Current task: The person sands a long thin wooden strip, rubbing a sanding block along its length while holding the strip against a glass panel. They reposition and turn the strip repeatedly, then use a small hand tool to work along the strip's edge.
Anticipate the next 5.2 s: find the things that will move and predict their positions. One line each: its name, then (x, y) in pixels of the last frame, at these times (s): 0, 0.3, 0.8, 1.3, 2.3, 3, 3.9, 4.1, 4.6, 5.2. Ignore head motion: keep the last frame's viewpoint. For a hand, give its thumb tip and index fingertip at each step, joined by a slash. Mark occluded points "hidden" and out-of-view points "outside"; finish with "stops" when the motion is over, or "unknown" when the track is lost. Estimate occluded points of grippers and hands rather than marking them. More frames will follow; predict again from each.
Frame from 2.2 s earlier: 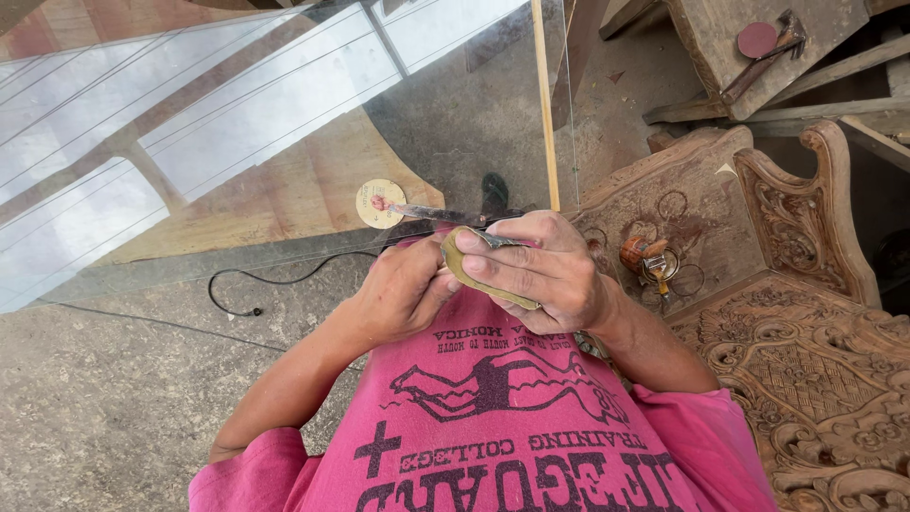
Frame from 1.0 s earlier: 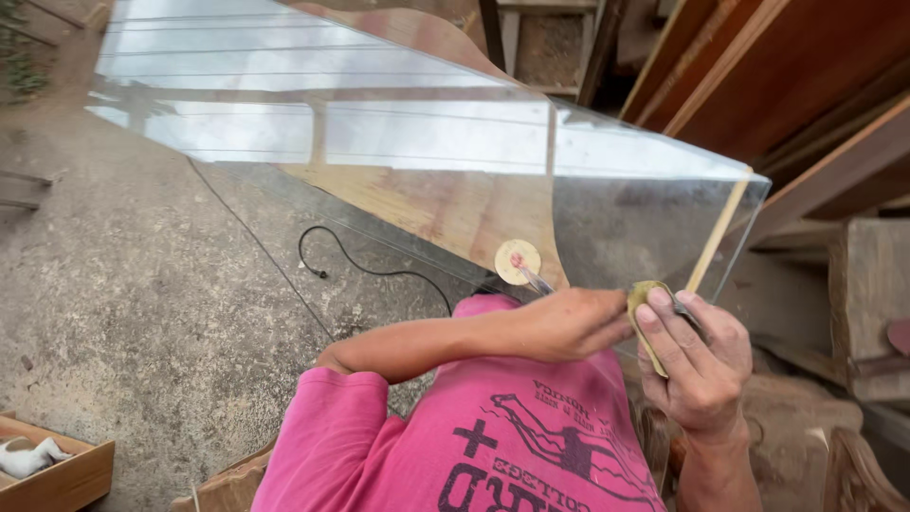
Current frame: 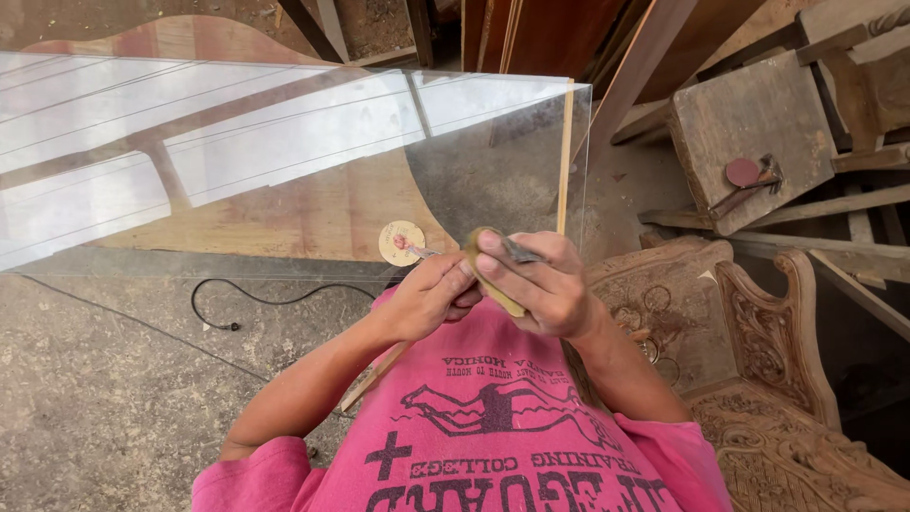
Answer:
long thin wooden strip: (387, 363) (393, 364) (392, 352) (377, 373) hidden (477, 294) (468, 290) (459, 281) (467, 287) (462, 302)
folded sandpaper pad: (495, 269) (504, 288) (543, 252) (504, 282) (488, 277) (584, 227) (501, 278) (570, 240) (505, 269) (547, 231)
left hand: (470, 262)/(472, 291) (468, 269)/(472, 301) (477, 266)/(506, 270) (466, 290)/(486, 273) (469, 285)/(467, 272) (476, 303)/(488, 285) (483, 294)/(476, 281) (474, 271)/(476, 272) (481, 284)/(476, 272) (478, 294)/(472, 281)
right hand: (497, 280)/(494, 257) (500, 291)/(496, 279) (541, 280)/(550, 251) (498, 287)/(491, 264) (498, 286)/(499, 262) (570, 245)/(579, 222) (506, 266)/(500, 247) (544, 245)/(544, 225) (515, 256)/(506, 242) (529, 242)/(525, 225)

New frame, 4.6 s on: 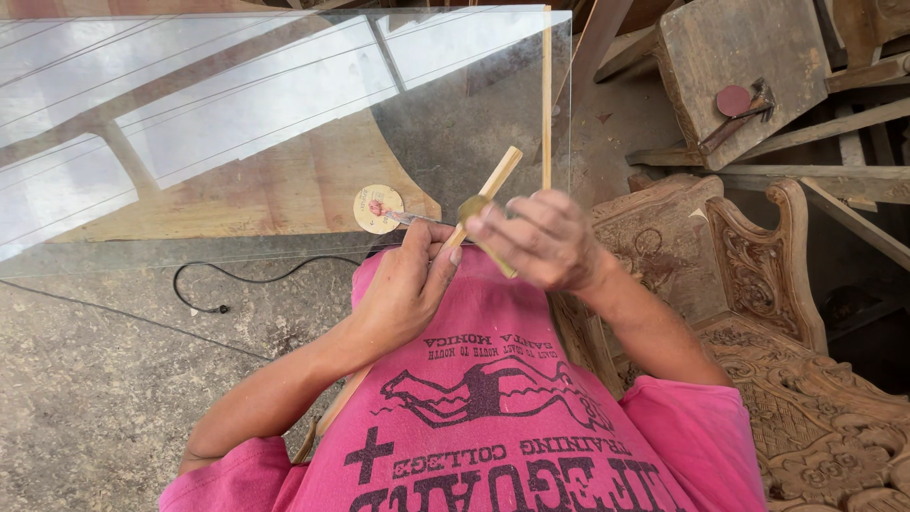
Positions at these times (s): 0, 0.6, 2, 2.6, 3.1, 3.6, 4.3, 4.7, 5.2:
long thin wooden strip: (444, 253) (441, 269) (438, 273) (441, 277) (447, 269) (475, 229) (474, 247) (479, 247) (481, 233)
folded sandpaper pad: (483, 230) (525, 185) (553, 194) (483, 248) (553, 170) (563, 160) (526, 216) (567, 173) (552, 193)
left hand: (459, 249)/(452, 236) (457, 260)/(449, 246) (456, 268)/(449, 252) (460, 268)/(452, 249) (473, 264)/(469, 241) (452, 264)/(460, 226) (450, 284)/(460, 247) (456, 285)/(465, 249) (450, 277)/(460, 238)
right hand: (494, 215)/(482, 201) (506, 199)/(500, 180) (525, 205)/(526, 184) (489, 224)/(483, 211) (541, 194)/(532, 171) (543, 179)/(553, 146) (526, 189)/(529, 175) (541, 186)/(545, 173) (549, 195)/(553, 177)

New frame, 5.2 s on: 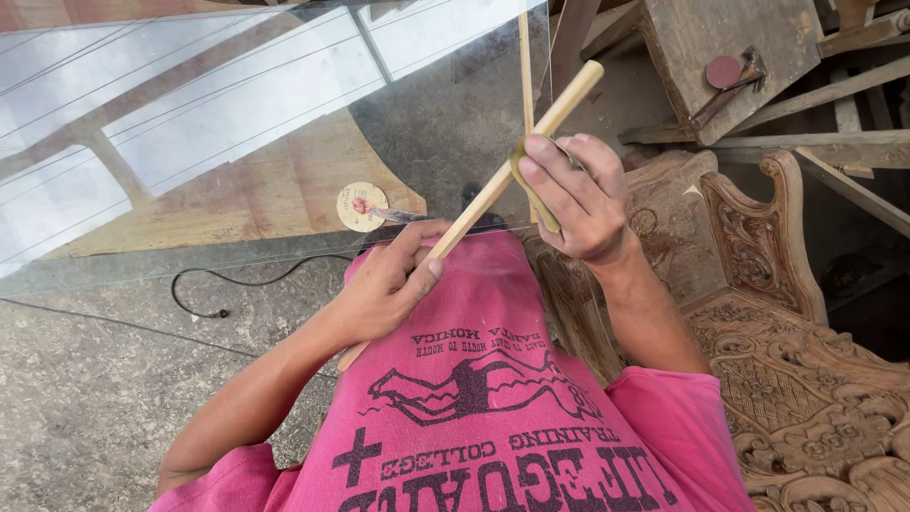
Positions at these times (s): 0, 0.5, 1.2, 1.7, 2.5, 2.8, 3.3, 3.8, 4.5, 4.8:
long thin wooden strip: (466, 222) (454, 230) (450, 240) (449, 241) (446, 241) (446, 247) (444, 254) (443, 261) (447, 237) (448, 237)
folded sandpaper pad: (535, 176) (542, 163) (481, 231) (520, 173) (522, 180) (546, 157) (515, 194) (513, 208) (528, 163) (510, 190)
left hand: (437, 268)/(446, 227) (444, 255)/(456, 220) (444, 267)/(457, 231) (441, 273)/(454, 234) (436, 276)/(448, 235) (438, 279)/(449, 239) (435, 282)/(451, 241) (435, 291)/(450, 249) (443, 265)/(443, 216) (442, 263)/(442, 216)
right hand: (533, 178)/(534, 160) (520, 174)/(521, 153) (492, 214)/(479, 200) (502, 198)/(498, 182) (497, 206)/(493, 191) (513, 191)/(506, 171) (525, 179)/(514, 163) (528, 197)/(523, 183) (507, 190)/(501, 171) (509, 192)/(496, 178)

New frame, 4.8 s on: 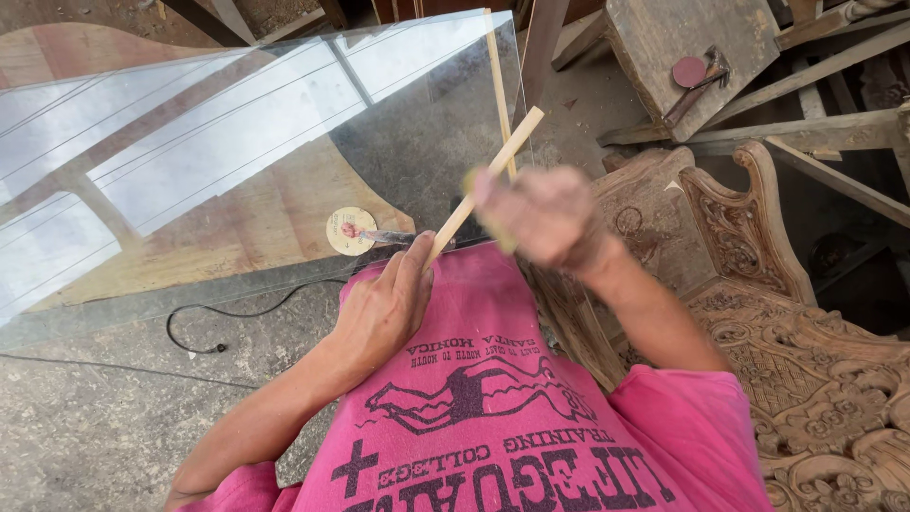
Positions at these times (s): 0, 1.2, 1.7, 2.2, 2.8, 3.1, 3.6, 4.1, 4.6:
long thin wooden strip: (432, 252) (416, 251) (347, 160) (344, 193) (413, 253) (412, 224) (424, 238) (413, 221) (414, 241)
folded sandpaper pad: (486, 202) (660, 71) (579, 153) (486, 214) (488, 210) (438, 244) (521, 156) (444, 245) (449, 207)
left hand: (429, 277)/(425, 232) (398, 285)/(425, 266) (355, 192)/(370, 182) (376, 195)/(372, 186) (410, 259)/(399, 257) (405, 234)/(408, 230) (409, 268)/(412, 255) (399, 250)/(396, 229) (394, 256)/(413, 273)
right hand: (485, 204)/(472, 192) (619, 84)/(641, 34) (577, 155)/(579, 120) (467, 218)/(464, 193) (506, 208)/(481, 199) (441, 236)/(423, 213) (501, 179)/(491, 155) (456, 227)/(431, 215) (447, 192)/(430, 187)

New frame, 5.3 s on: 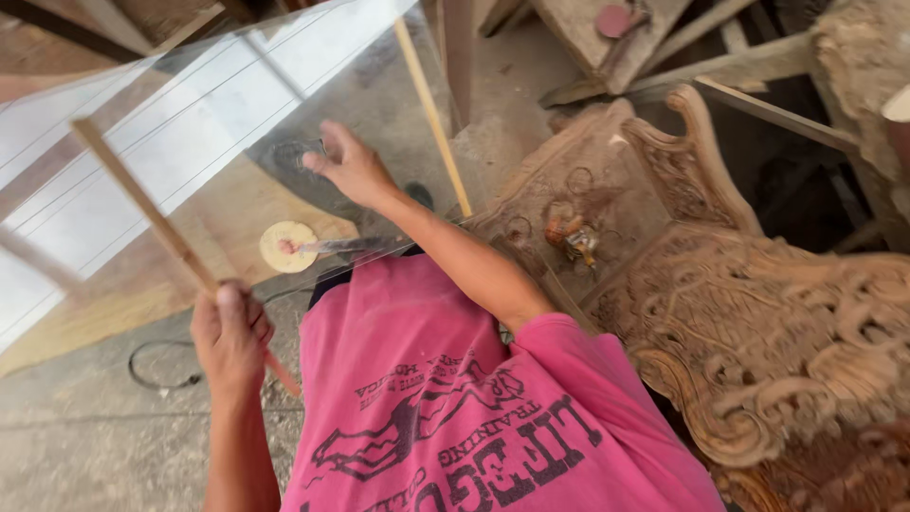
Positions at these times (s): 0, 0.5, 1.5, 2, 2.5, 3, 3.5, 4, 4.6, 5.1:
long thin wooden strip: (188, 259) (508, 124) (229, 255) (263, 205) (266, 213) (275, 216) (285, 213) (287, 214) (268, 235) (293, 217)
folded sandpaper pad: (299, 161) (258, 177) stops
left hand: (224, 287)/(242, 295) (393, 265)/(377, 268) (295, 299)/(265, 301) (307, 259)/(249, 220) (306, 259)/(255, 227) (311, 258)/(258, 228) (316, 255)/(273, 229) (316, 252)/(274, 226) (313, 257)/(263, 228) (317, 252)/(280, 224)
right hand: (290, 139)/(309, 97) (502, 128)/(489, 124) (352, 258)/(339, 225) (340, 242)/(338, 232) (351, 247)/(322, 240) (337, 246)/(320, 239) (342, 241)/(325, 234) (344, 238)/(331, 231) (344, 239)/(331, 229) (359, 245)/(341, 238)

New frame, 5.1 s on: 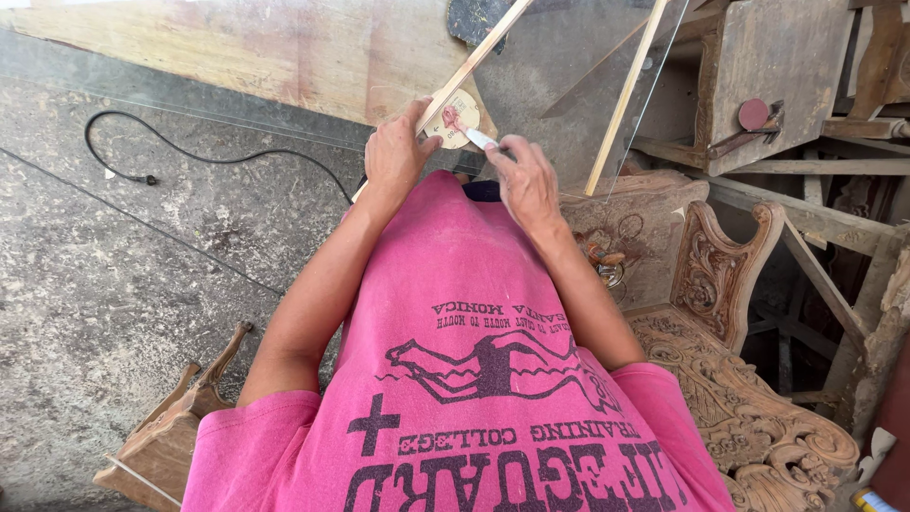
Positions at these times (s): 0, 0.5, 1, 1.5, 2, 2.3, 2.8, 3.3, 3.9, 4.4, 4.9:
long thin wooden strip: (452, 85) (450, 87) (449, 81) (457, 154) (464, 208) (394, 213) (398, 239) (385, 252) stops
small putty knife: (492, 146) (491, 141) (507, 140) (544, 158) (541, 163) (486, 167) (479, 182) (507, 222) (498, 219) (511, 219) (508, 226)
left hand: (448, 135)/(434, 82) (448, 135)/(435, 85) (448, 138)/(430, 77) (434, 190)/(448, 142) (435, 210)/(468, 198) (426, 225)/(435, 188) (452, 222)/(452, 199) (448, 227)/(442, 213) (453, 232)/(447, 218) stops
right hand: (492, 155)/(482, 137) (501, 152)/(490, 135) (517, 144)/(508, 129) (568, 169)/(558, 154) (546, 162)/(541, 153) (497, 177)/(494, 163) (491, 195)/(489, 175) (530, 235)/(525, 222) (521, 233)/(512, 217) (537, 239)/(526, 219) (533, 244)/(524, 227)

